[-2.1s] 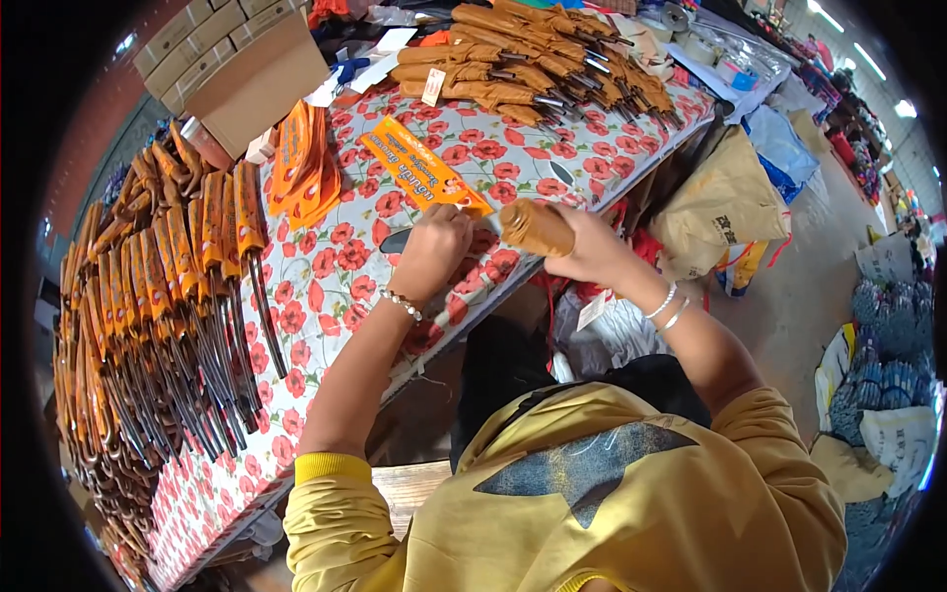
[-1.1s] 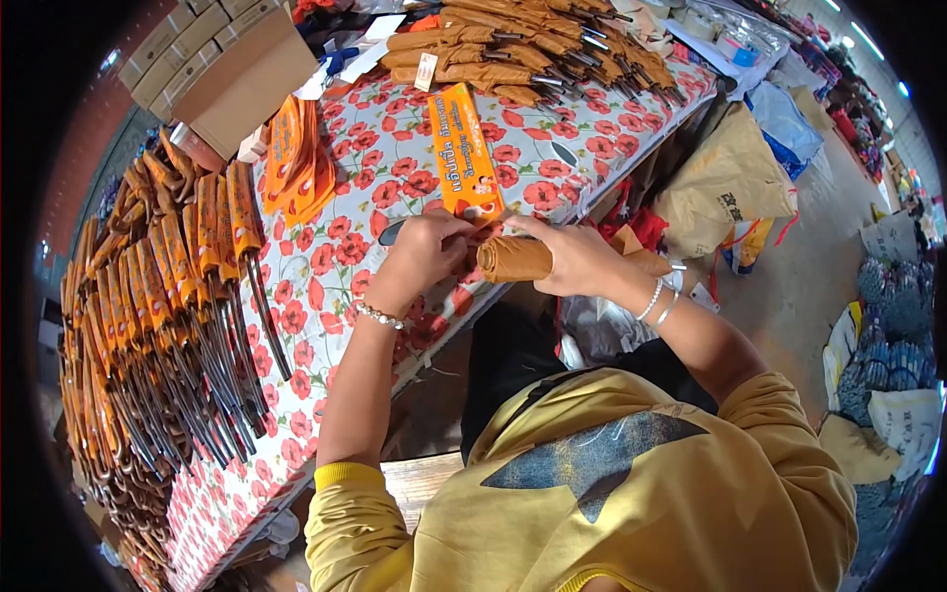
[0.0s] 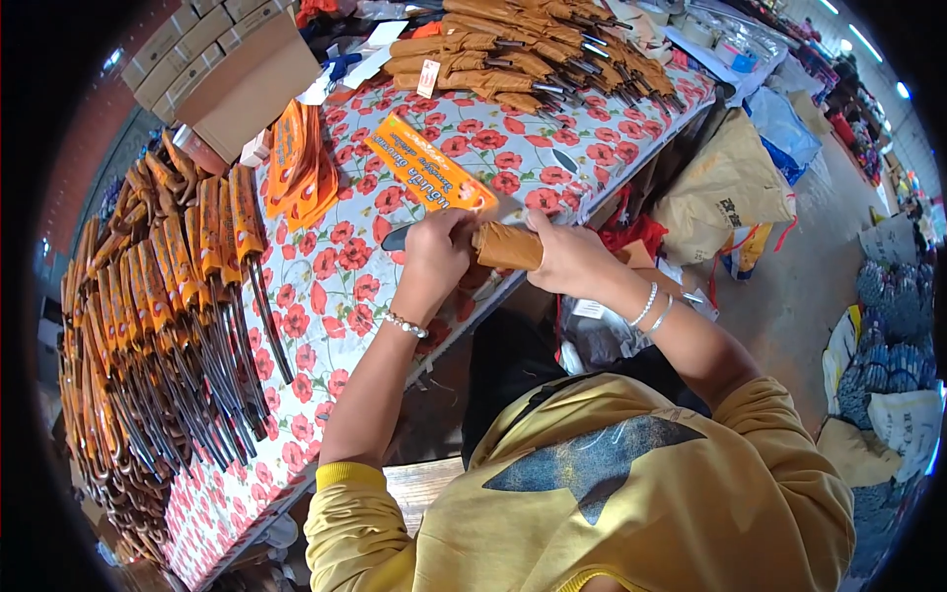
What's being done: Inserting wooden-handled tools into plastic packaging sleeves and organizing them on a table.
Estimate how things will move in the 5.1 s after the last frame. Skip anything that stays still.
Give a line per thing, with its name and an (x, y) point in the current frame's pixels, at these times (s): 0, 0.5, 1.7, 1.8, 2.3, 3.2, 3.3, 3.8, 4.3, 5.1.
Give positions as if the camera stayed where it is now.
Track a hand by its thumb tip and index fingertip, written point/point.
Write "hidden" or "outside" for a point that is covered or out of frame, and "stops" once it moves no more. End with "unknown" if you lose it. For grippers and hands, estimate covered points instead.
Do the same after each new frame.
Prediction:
folded brown umbrella with metal shaft: (527, 250) (526, 243) (517, 239) (497, 223) (525, 227) (511, 238) (517, 240) (426, 245) (382, 248) (417, 276)
orange printed plastic sleeve: (432, 170) (400, 169) (328, 157) (329, 169) (386, 218) (355, 222) (367, 215) (310, 247) (201, 265) (255, 262)
left hand: (474, 229)/(473, 219) (476, 218)/(471, 220) (426, 218)/(443, 189) (431, 218)/(438, 190) (463, 218)/(456, 183) (449, 213)/(400, 191) (454, 203)/(408, 188) (352, 208)/(355, 209) (301, 230)/(307, 215) (337, 239)/(351, 236)
right hand: (533, 268)/(529, 220) (538, 264)/(544, 224) (501, 277)/(507, 266) (497, 256)/(508, 234) (506, 248)/(503, 259) (496, 250)/(465, 209) (483, 230)/(454, 165) (511, 252)/(456, 154) (540, 273)/(529, 238) (430, 238)/(406, 217)

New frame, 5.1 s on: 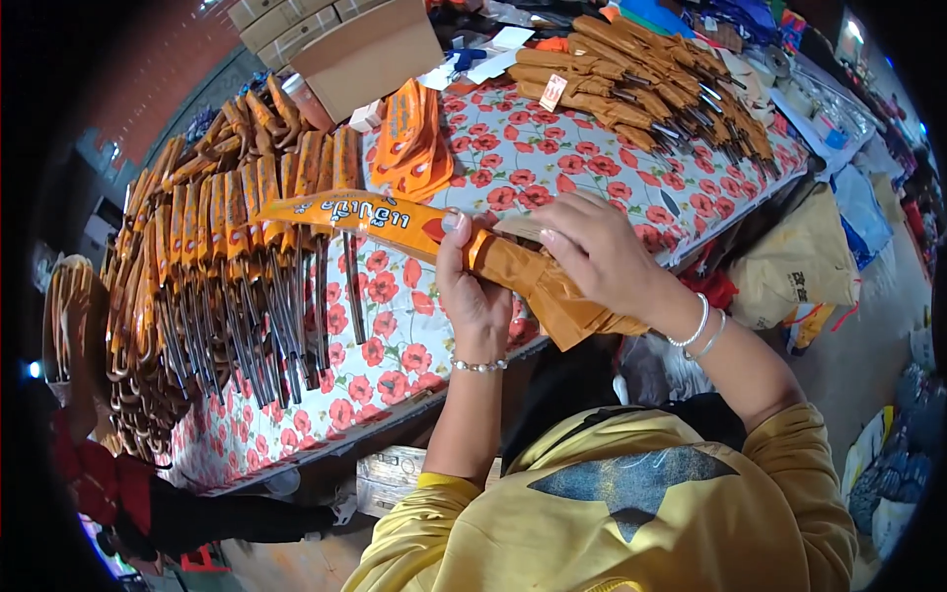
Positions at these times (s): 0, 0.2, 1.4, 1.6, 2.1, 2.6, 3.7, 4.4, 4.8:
folded brown umbrella with metal shaft: (525, 272) (502, 260) (532, 251) (534, 248) (500, 250) (462, 219) (371, 218) (399, 173) (390, 164)
orange printed plastic sleeve: (367, 216) (362, 224) (414, 203) (411, 205) (338, 211) (416, 206) (344, 206) (382, 161) (384, 154)
left hand: (455, 218)/(468, 219) (445, 217)/(458, 216) (517, 215)/(522, 215) (518, 216)/(525, 214) (471, 204)/(475, 202) (438, 208)/(454, 183) (341, 194)/(357, 184) (427, 195)/(431, 197) (433, 190)/(444, 195)
right hand: (549, 240)/(530, 216) (540, 267)/(522, 240) (551, 255)/(548, 221) (552, 253)/(551, 216) (576, 283)/(578, 256) (585, 281)/(580, 277) (641, 331)/(634, 335) (577, 318)/(575, 335) (588, 320)/(583, 332)

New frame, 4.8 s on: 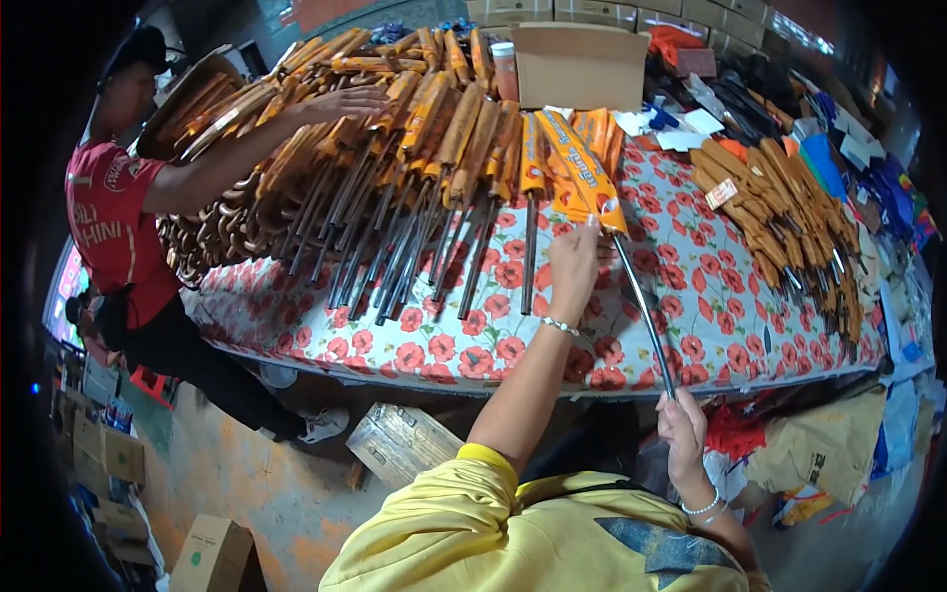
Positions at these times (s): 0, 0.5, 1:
folded brown umbrella with metal shaft: (587, 181) (580, 176) (567, 144)
orange printed plastic sleeve: (580, 167) (570, 162) (559, 128)
left hand: (605, 223)/(608, 232) (599, 230)/(604, 222) (602, 249)/(612, 260)
right hand: (673, 401)/(660, 408) (670, 402)/(659, 408) (633, 392)/(630, 382)

